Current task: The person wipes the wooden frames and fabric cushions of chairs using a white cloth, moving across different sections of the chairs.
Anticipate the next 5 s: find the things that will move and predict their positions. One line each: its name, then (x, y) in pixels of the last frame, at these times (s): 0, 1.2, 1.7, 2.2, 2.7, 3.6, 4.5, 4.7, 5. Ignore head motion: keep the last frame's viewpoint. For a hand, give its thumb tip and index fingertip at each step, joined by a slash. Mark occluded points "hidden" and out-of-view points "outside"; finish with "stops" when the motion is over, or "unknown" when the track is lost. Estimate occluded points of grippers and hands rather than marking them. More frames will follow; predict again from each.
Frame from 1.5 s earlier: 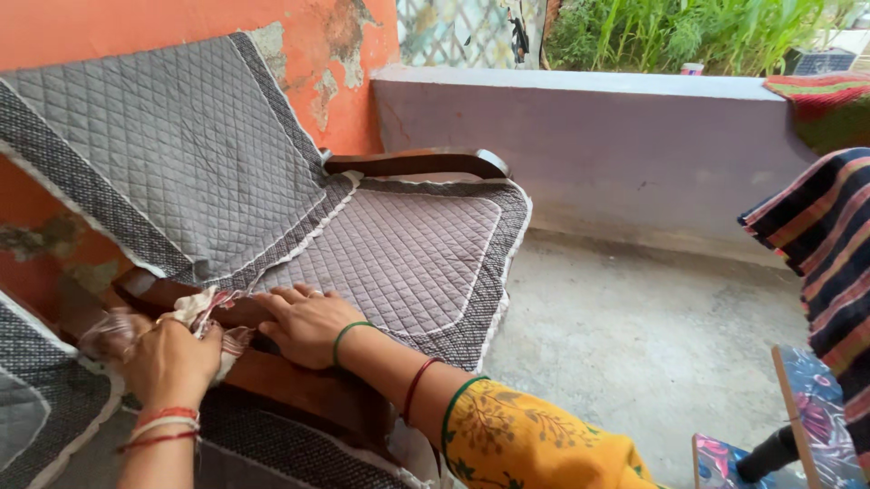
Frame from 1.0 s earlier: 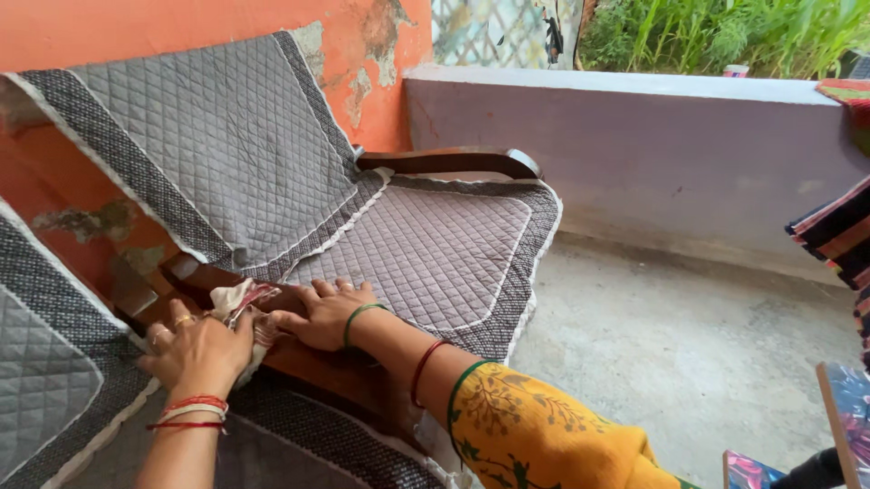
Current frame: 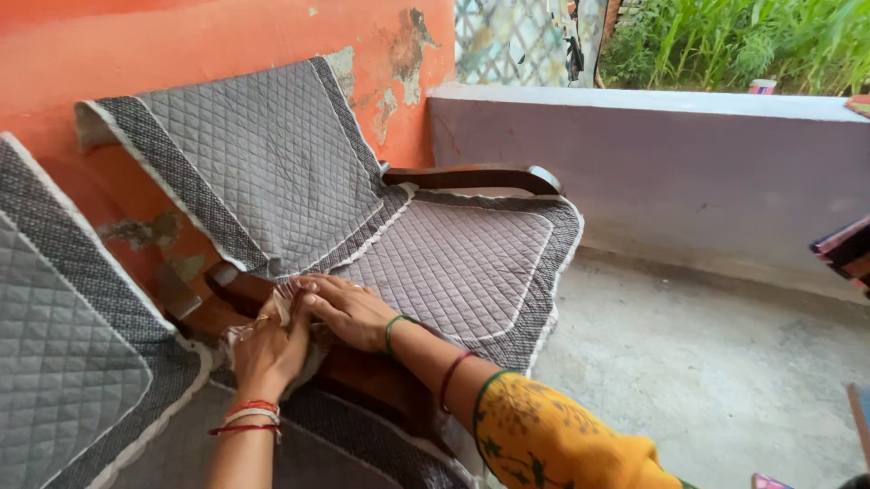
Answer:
white cloth with maroon pattern: (283, 319) hidden hidden (265, 300) (334, 301) (385, 320) (336, 319) (305, 309) (269, 308)
left hand: (304, 302)/(283, 297) (275, 308)/(263, 306) (260, 311)/(233, 298) (262, 313)/(224, 292) (304, 322)/(284, 316) (337, 324)/(314, 308) (253, 306)/(241, 302) (235, 318)/(218, 303) (201, 339)/(198, 306)
right hand: (308, 300)/(301, 277) (281, 323)/(281, 316) (255, 315)/(254, 297) (287, 298)/(294, 289) (343, 302)/(349, 298) (357, 330)/(356, 309) (303, 360)/(284, 328) (266, 357)/(247, 329) (231, 357)/(212, 332)

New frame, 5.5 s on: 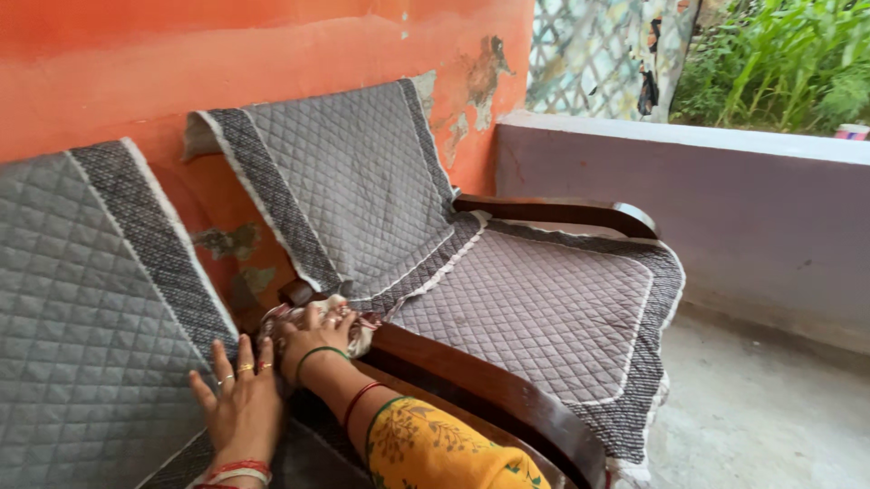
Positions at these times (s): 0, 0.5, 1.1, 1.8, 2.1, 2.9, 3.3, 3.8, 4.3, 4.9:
white cloth with maroon pattern: (319, 326) (376, 342) outside outside outside outside outside outside outside outside
left hand: (262, 376)/(264, 338) (271, 423)/(261, 372) outside/(43, 485) outside outside outside outside outside outside outside
right hand: (283, 358)/(286, 325) (347, 373)/(344, 330) outside outside outside outside outside outside unknown

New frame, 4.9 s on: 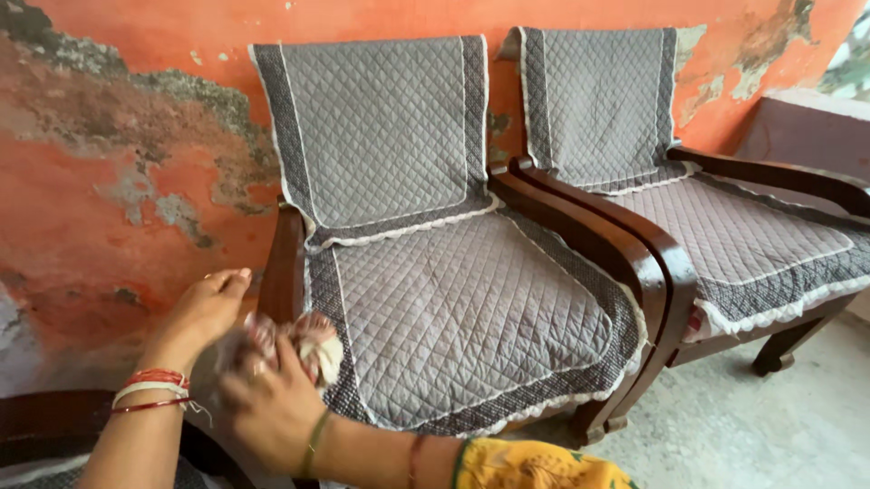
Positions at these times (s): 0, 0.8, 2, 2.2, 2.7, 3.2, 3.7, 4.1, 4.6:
white cloth with maroon pattern: (285, 350) (275, 339) (287, 305) (256, 288) (292, 289) (298, 286) (303, 300) (272, 270) (306, 271)
left hand: (243, 273)/(240, 276) (244, 277)/(243, 278) (303, 308)/(289, 284) (301, 288)/(289, 271) (302, 265)/(293, 255) (305, 272)/(287, 260) (302, 291)/(289, 270) (321, 286)/(311, 268) (319, 265)/(293, 252)
right hand: (239, 439)/(227, 416) (234, 423)/(231, 399) (319, 303)/(304, 254) (324, 306)/(297, 253) (333, 306)/(304, 252) (343, 296)/(320, 243) (345, 297)/(320, 244) (360, 284)/(334, 237) (367, 292)/(341, 247)

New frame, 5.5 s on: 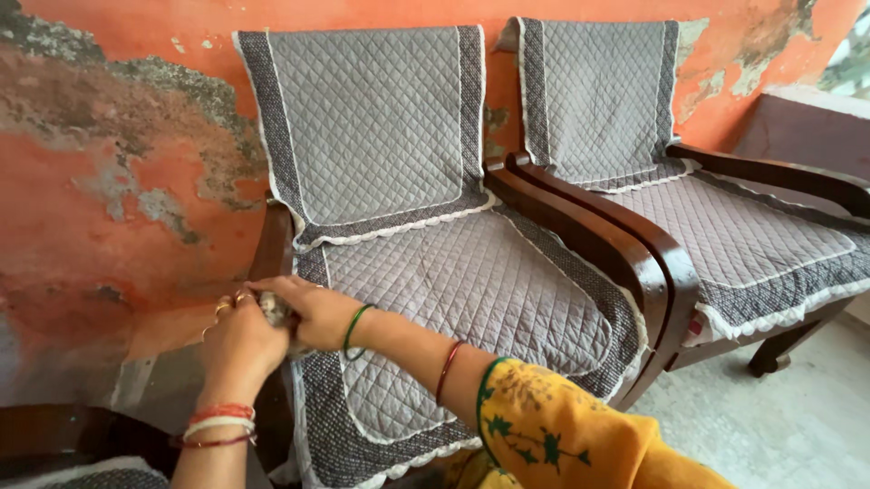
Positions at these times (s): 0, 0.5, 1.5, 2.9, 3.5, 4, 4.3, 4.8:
white cloth with maroon pattern: (272, 310) (273, 285) (275, 243) (300, 244) (296, 270) (312, 321) (316, 306) (305, 315)
left hand: (288, 316)/(248, 294) (314, 284)/(278, 241) (245, 254)/(226, 248) (249, 227)/(237, 225) (277, 236)/(281, 257) (304, 281)/(292, 292) (305, 263)/(277, 273) (287, 269)/(275, 281)
right hand: (291, 339)/(252, 284) (263, 249)/(248, 223) (255, 279)/(246, 272) (259, 280)/(264, 242) (238, 320)/(232, 289) (297, 289)/(301, 293) (302, 272)/(296, 275) (280, 274)/(273, 274)

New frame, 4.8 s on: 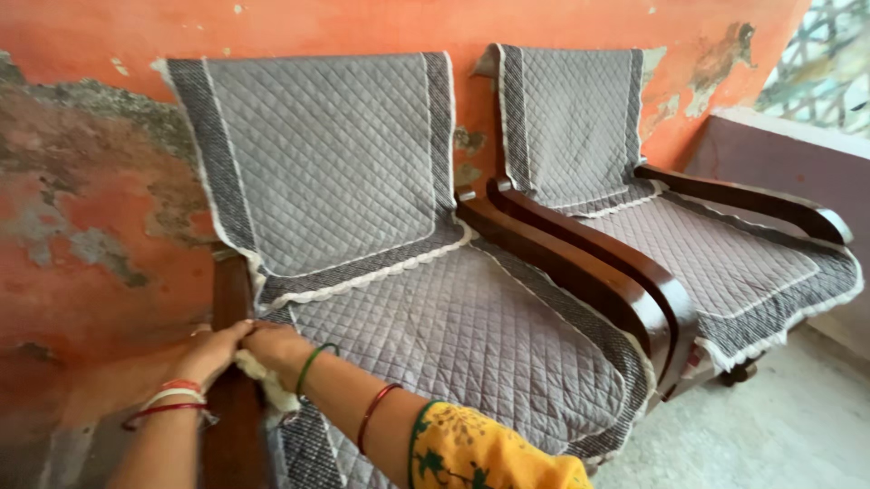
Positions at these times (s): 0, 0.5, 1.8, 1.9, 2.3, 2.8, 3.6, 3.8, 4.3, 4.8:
white cloth with maroon pattern: (269, 380) (279, 380) (548, 230) (556, 238) (565, 237) (561, 246) (573, 250) (573, 251) (529, 226) (511, 213)
left hand: (246, 323)/(231, 336) (237, 354)/(218, 341) (489, 241)/(488, 218) (502, 243)/(502, 222) (506, 232)/(507, 221) (514, 247)/(524, 223) (523, 237)/(534, 228) (524, 233)/(533, 228) (506, 201)/(493, 203) (495, 200)/(485, 207)
right hand: (238, 336)/(230, 335) (253, 376)/(245, 352) (507, 239)/(511, 208) (517, 244)/(521, 226) (530, 240)/(539, 219) (525, 241)/(534, 236) (530, 245)/(541, 239) (528, 252)/(538, 243) (528, 246)/(519, 228) (487, 211)/(489, 213)

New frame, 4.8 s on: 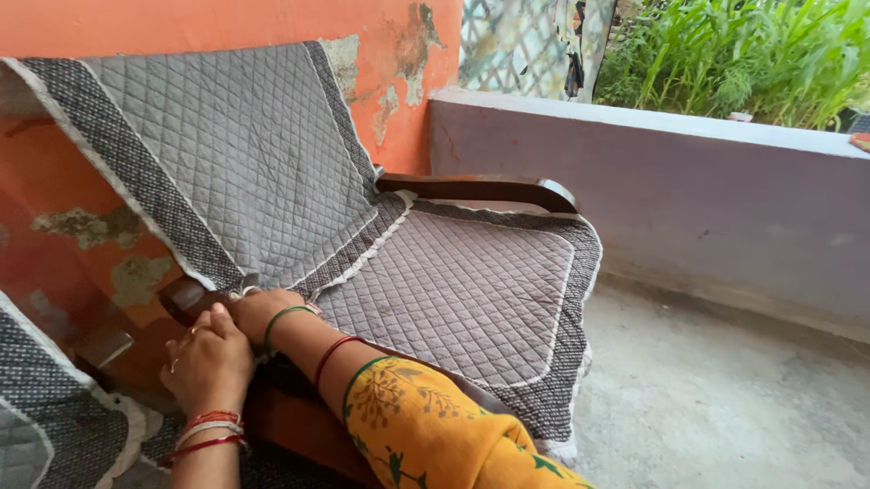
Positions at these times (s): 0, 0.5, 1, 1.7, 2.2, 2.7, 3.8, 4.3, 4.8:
white cloth with maroon pattern: (265, 302) (344, 327) (434, 382) (464, 376) (400, 351) (406, 353) (311, 390) (243, 368) (202, 360)
left hand: (221, 306)/(215, 313) (304, 328)/(289, 319) (378, 370)/(348, 345) (372, 377)/(350, 346) (362, 374)/(349, 343) (336, 357)/(329, 329) (241, 398)/(238, 356) (163, 399)/(156, 363) (116, 389)/(127, 369)
right hand: (220, 320)/(231, 313) (318, 379)/(316, 344) (424, 401)/(423, 361) (468, 393)/(462, 378) (404, 385)/(387, 358) (368, 393)/(357, 375) (244, 475)/(246, 380) (178, 420)/(175, 382) (140, 408)/(132, 365)

